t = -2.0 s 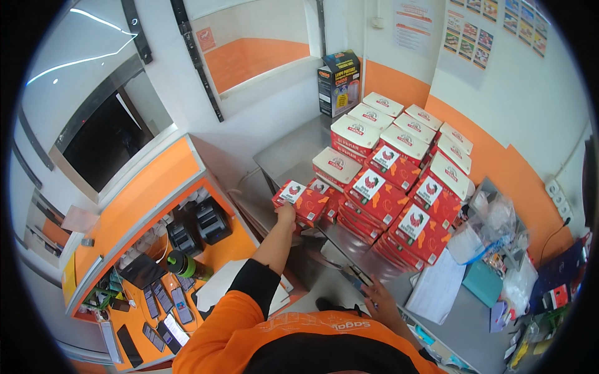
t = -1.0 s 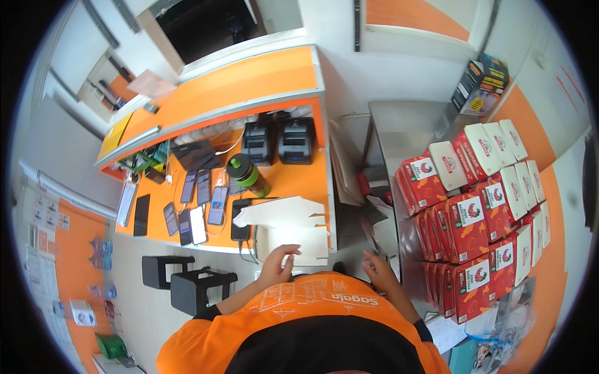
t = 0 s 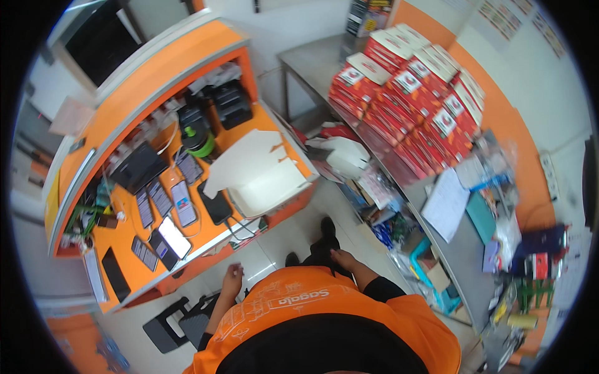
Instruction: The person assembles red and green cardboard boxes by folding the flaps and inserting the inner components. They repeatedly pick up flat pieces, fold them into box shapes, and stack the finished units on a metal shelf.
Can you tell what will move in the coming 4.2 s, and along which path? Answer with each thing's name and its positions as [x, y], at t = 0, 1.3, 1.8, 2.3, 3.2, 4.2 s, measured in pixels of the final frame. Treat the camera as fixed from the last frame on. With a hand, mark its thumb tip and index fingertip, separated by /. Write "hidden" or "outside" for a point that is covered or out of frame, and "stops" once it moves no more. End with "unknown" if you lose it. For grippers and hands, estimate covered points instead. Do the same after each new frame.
left hand: [240, 271]/[240, 266] [274, 279]/[273, 280] [289, 284]/[287, 286] [321, 262]/[320, 263] [310, 172]/[313, 172] [322, 175]/[319, 178]
right hand: [328, 249]/[330, 256] [340, 274]/[342, 273] [348, 287]/[348, 283] [369, 281]/[369, 283] [364, 197]/[371, 186] [360, 146]/[365, 141]

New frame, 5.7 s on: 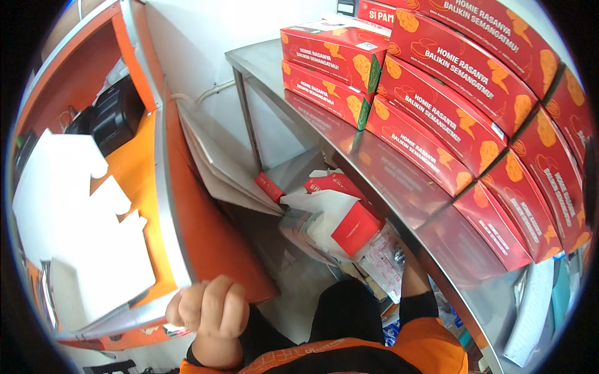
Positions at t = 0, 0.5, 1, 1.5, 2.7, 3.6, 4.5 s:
plain red box with round logo: [356, 229] [332, 223] [303, 229] [73, 111] outside [329, 6] [333, 12]
left hand: [230, 287]/[236, 287] [223, 280]/[230, 284] [236, 279]/[238, 285] [241, 285]/[241, 289] [244, 286]/[242, 288] [244, 284]/[245, 286] [222, 300]/[234, 304]
right hand: [384, 224]/[400, 211] [334, 235]/[354, 223] [318, 237]/[328, 216] [308, 123]/[290, 39] [344, 29]/outside [312, 0]/outside [279, 209]/[276, 199]

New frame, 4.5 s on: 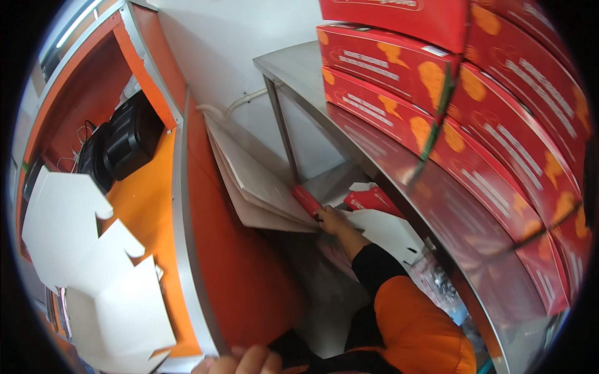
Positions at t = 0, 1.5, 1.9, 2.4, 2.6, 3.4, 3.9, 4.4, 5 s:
plain red box with round logo: [308, 202] [358, 306] [371, 365] hidden outside outside hidden hidden hidden
left hand: [256, 351]/[268, 354] [310, 356]/[329, 353] outside/[374, 372] unknown
right hand: [319, 224]/[316, 213] [389, 298]/[365, 296] [422, 317]/[384, 312] unknown

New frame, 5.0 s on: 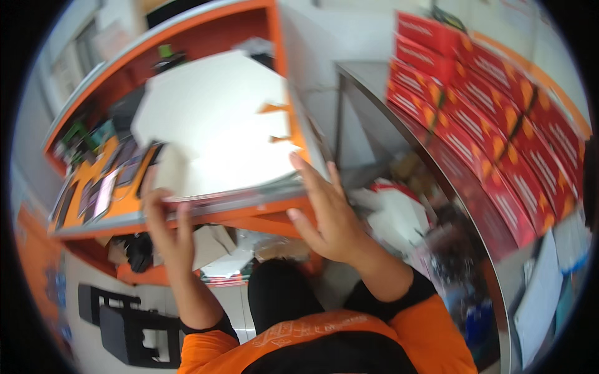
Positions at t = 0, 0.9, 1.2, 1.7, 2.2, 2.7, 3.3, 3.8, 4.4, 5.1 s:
stack of flat red-green box blanks: [395, 220] [395, 220] [394, 218] [393, 217] [394, 218] [394, 219] [398, 216] [398, 216] [425, 216] [436, 262]
left hand: [186, 201]/[173, 190] [330, 191]/[338, 178] [324, 189]/[333, 186] [319, 190]/[335, 194] [321, 188]/[334, 196] [320, 190]/[331, 195] [320, 189]/[332, 194] [324, 189]/[334, 193] [325, 189]/[335, 196] [376, 263]/[380, 252]
right hand: [299, 213]/[308, 162] [395, 262]/[400, 253] [399, 255]/[401, 252] [402, 253]/[405, 250] [397, 258]/[401, 253] [386, 251]/[393, 248] [389, 246]/[394, 238] [396, 241]/[396, 237] [442, 263]/[444, 250] [429, 308]/[431, 299]

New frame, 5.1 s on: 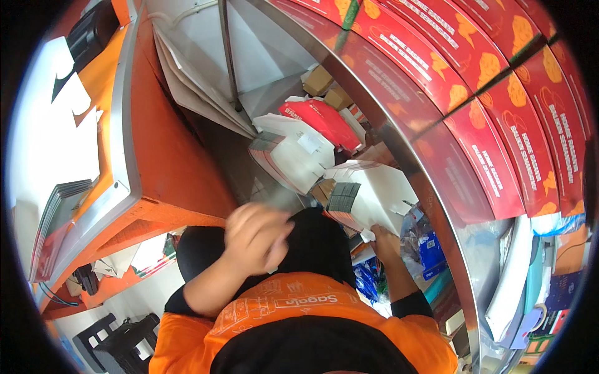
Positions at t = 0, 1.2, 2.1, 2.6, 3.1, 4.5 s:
stack of flat red-green box blanks: [370, 196] [358, 199] [337, 214] [301, 206] [293, 206] [313, 237]
left hand: [282, 233]/[283, 219] [340, 203]/[316, 190] [297, 221]/[309, 231] [286, 225]/[279, 232] [281, 230]/[267, 225] [292, 230]/[283, 209]
right hand: [373, 241]/[373, 231] [346, 249]/[353, 227] [318, 247]/[319, 243] [289, 257]/[296, 255] [313, 230]/[307, 223] [291, 187]/[296, 179]

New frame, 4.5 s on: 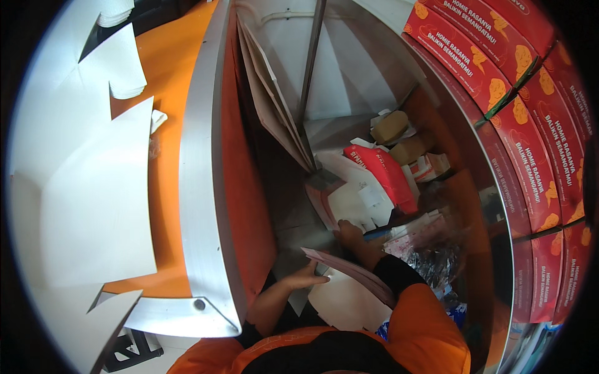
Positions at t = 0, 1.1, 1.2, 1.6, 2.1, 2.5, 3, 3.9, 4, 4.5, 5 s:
stack of flat box blanks with paper label: [348, 196] [346, 198] [343, 197] [334, 202] [335, 205] [334, 205] [330, 202] [341, 201] [343, 201] [353, 198] [352, 193]
right hand: [334, 233]/[341, 225] [376, 192]/[385, 183] [373, 199]/[379, 189] [355, 213]/[355, 205] [345, 216]/[345, 210] [344, 217]/[344, 210] [355, 209]/[356, 202] [372, 205]/[380, 202] [374, 203]/[381, 200] [384, 207]/[392, 204] [339, 213]/[352, 205]

